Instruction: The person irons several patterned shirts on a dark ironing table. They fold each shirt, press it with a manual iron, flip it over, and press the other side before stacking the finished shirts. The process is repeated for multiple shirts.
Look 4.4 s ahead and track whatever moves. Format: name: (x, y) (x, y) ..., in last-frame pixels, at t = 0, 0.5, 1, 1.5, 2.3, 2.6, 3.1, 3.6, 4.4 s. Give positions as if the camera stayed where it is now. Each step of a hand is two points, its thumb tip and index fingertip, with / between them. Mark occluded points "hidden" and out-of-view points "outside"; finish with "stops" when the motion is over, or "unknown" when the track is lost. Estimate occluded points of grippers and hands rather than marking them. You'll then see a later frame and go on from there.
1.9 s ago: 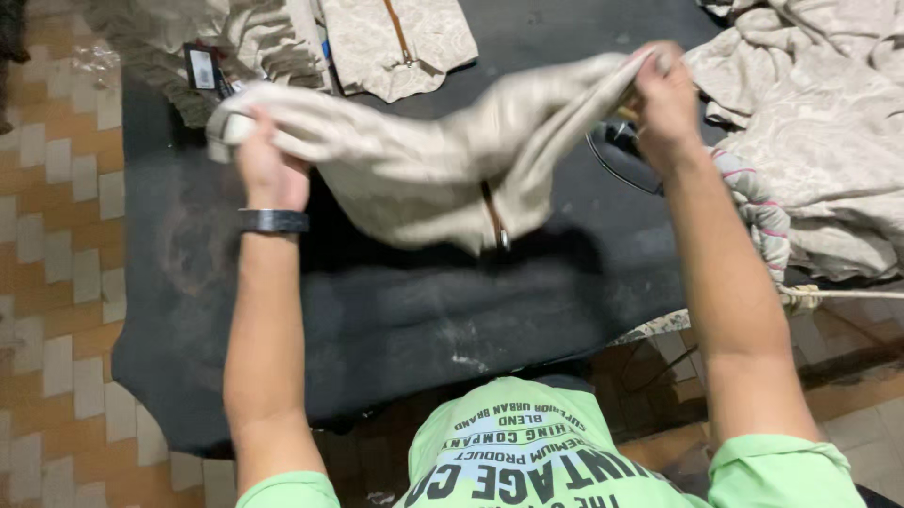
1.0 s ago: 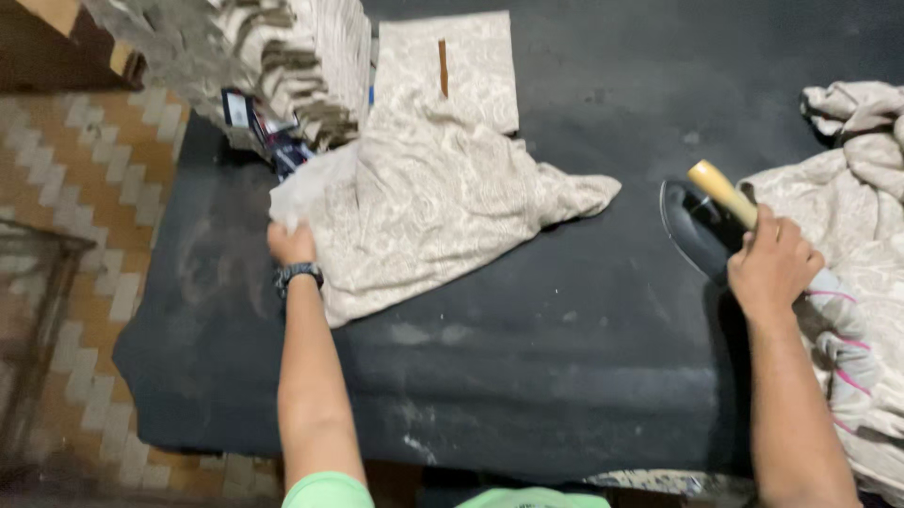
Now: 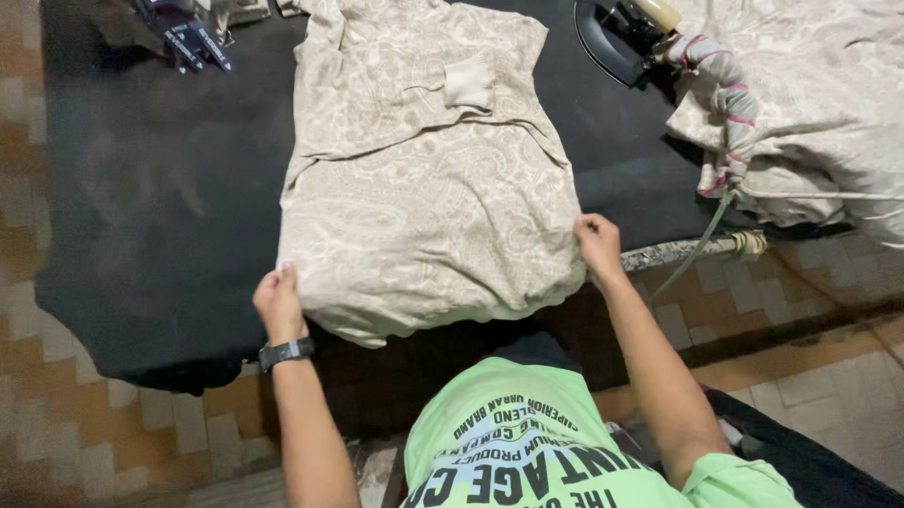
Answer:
beige paisley zip-neck shirt: (428, 169) (443, 183) (418, 173) (406, 148) (405, 127) (408, 127) (414, 145) (412, 150) (412, 141)
left hand: (288, 265)/(296, 271) (313, 341)/(312, 349) (253, 180)/(247, 193) (241, 72)/(231, 86) (339, 12)/(325, 25) (341, 8)/(321, 10) (396, 95)/(400, 102) (350, 137)/(323, 131) (301, 80)/(304, 98)
right hand: (581, 219)/(583, 221) (626, 260)/(627, 262) (549, 130)/(554, 131) (487, 3)/(493, 7) outside outside (515, 46)/(522, 42) (515, 49)/(519, 43) (512, 55)/(514, 50)

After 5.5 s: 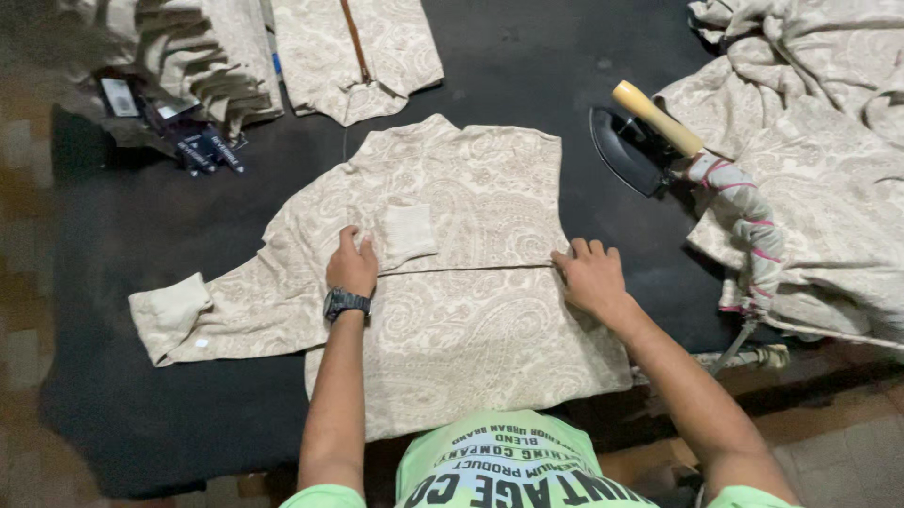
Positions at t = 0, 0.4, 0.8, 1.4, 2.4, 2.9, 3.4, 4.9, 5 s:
left hand: (368, 237)/(356, 228) (363, 251)/(357, 239) (198, 299)/(175, 297) (332, 234)/(323, 220) (289, 210)/(279, 213) (289, 205)/(274, 216) (456, 217)/(449, 204) (344, 343)/(318, 326) (330, 350)/(315, 339)
right hand: (569, 274)/(555, 255) (506, 272)/(513, 232) (495, 305)/(504, 273) (593, 251)/(564, 242) (543, 257)/(560, 257) (586, 214)/(596, 215) (577, 197)/(603, 186) (505, 260)/(508, 240) (508, 262)/(510, 241)

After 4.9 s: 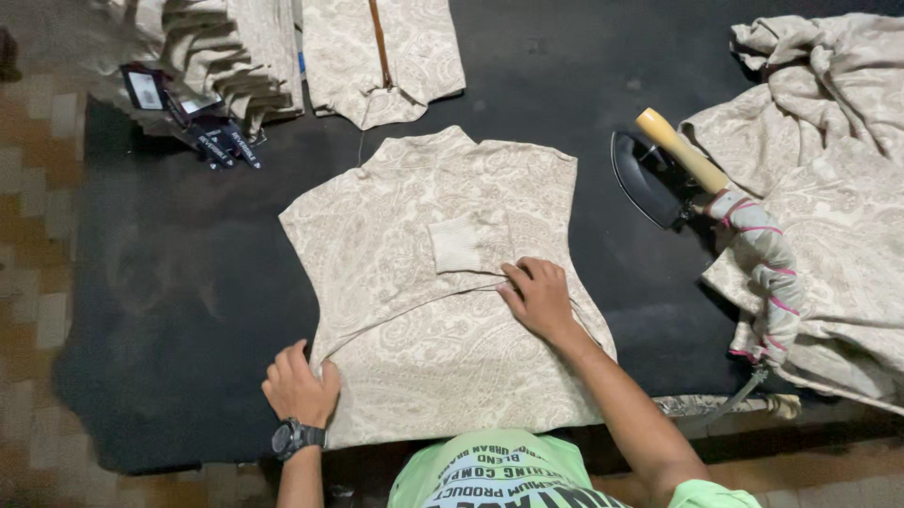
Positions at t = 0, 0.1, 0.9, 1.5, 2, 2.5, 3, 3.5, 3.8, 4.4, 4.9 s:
beige paisley zip-neck shirt: (445, 289) (444, 285) (458, 288) (455, 310) (447, 307) (429, 289) (429, 288) (449, 293) (455, 289) (482, 288) (468, 290)
left hand: (331, 357)/(306, 338) (317, 362)/(303, 350) (390, 348)/(374, 333) (594, 203)/(586, 203) (517, 192)/(517, 195) (490, 227)/(456, 193) (358, 403)/(316, 410) (397, 422)/(402, 414) (340, 293)/(332, 297) (469, 238)/(454, 227) (442, 240)/(412, 212)
right hand: (498, 286)/(503, 266) (501, 288)/(505, 266) (628, 408)/(653, 401) (653, 445)/(642, 450) (565, 492)/(572, 476) (542, 442)/(556, 434) (542, 428)/(552, 432) (416, 486)/(417, 442) (419, 446)/(423, 432) (517, 434)/(512, 435) (520, 413)/(526, 401)

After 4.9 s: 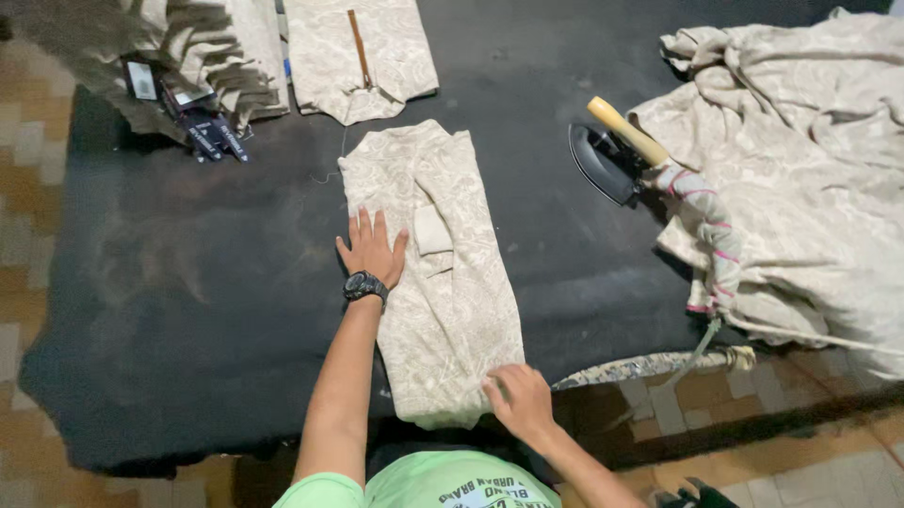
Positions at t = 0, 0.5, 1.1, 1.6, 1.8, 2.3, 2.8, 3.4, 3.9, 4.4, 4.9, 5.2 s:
beige paisley zip-neck shirt: (431, 275) (438, 269) (438, 269) (438, 269) (437, 284) (441, 304) (445, 314) (460, 347) (479, 375) (454, 310) (431, 272) (410, 212)
left hand: (405, 232)/(377, 211) (405, 213)/(375, 188) (406, 214)/(390, 189) (414, 412)/(392, 396) (414, 422)/(402, 419) (387, 430)/(387, 428) (428, 457)/(426, 455) outside/(431, 507) outside (425, 429)/(417, 429) (400, 417)/(397, 403) (353, 280)/(357, 269)
right hand: (485, 382)/(490, 371) (432, 201)/(443, 173) (442, 201)/(443, 180) (519, 402)/(524, 388) (532, 404)/(541, 400) (547, 397)/(547, 397) (529, 428)/(528, 424) (549, 491)/(556, 456) (580, 500)/(571, 501) (540, 401)/(545, 393) (562, 387)/(559, 365) (557, 232)/(551, 217)

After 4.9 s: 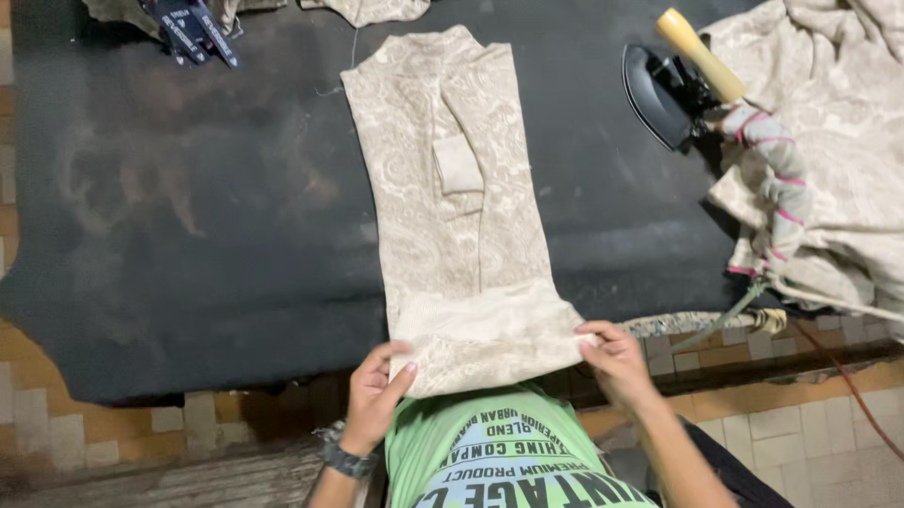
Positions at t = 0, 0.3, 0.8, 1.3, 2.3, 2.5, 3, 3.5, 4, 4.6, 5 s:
beige paisley zip-neck shirt: (455, 219) (443, 148) (454, 151) (445, 140) (462, 218) (456, 227) (450, 220) (460, 207) stops
black iron with wooden handle: (674, 87) (674, 87) (674, 87) (674, 87) (674, 87) (674, 87) (674, 87) (663, 101) (537, 138) (423, 159) (469, 170)
left hand: (412, 370)/(409, 355) (374, 225)/(377, 212) (371, 108)/(375, 117) (373, 130)/(354, 131) (392, 253)/(386, 254) (374, 181)/(365, 190) (357, 155)/(350, 159) (389, 250)/(381, 251) (425, 288)/(426, 290) (414, 287)/(422, 293) (419, 294)/(423, 294)
right hand: (580, 350)/(579, 328) (608, 189)/(603, 171) (524, 89)/(517, 99) (517, 108)/(522, 109) (543, 233)/(542, 229) (512, 163)/(519, 160) (503, 125)/(512, 122) (683, 104)/(706, 76) (545, 128)/(557, 103) (437, 150)/(418, 134) (492, 164)/(468, 145)

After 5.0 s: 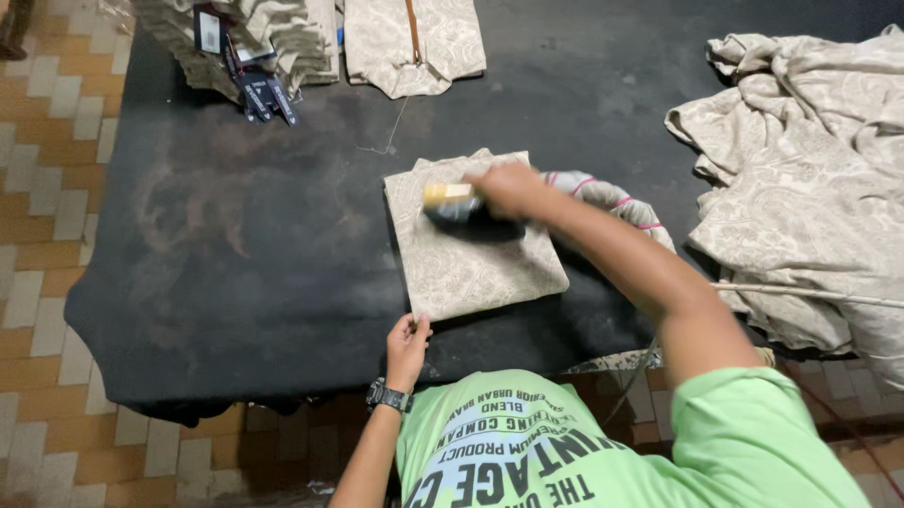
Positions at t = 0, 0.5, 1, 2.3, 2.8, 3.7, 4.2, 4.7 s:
beige paisley zip-neck shirt: (473, 243) (473, 243) (473, 243) (452, 228) (452, 229) (461, 242) (461, 232) (459, 230)
black iron with wooden handle: (476, 212) (493, 237) (593, 242) (636, 212) (636, 212) (636, 212) (636, 212) (634, 220)
left hand: (424, 319)/(428, 321) (420, 315)/(424, 317) (405, 315)/(405, 330) (387, 311)/(389, 291) (396, 287)/(379, 277) (385, 163)/(382, 181) (379, 154)/(378, 164) (395, 283)/(379, 285)
right hand: (495, 203)/(475, 187) (520, 232)/(502, 213) (604, 261)/(609, 221) (542, 283)/(538, 273) (530, 263)/(538, 262) (507, 140)/(511, 161) (511, 130)/(517, 137) (646, 219)/(661, 205)

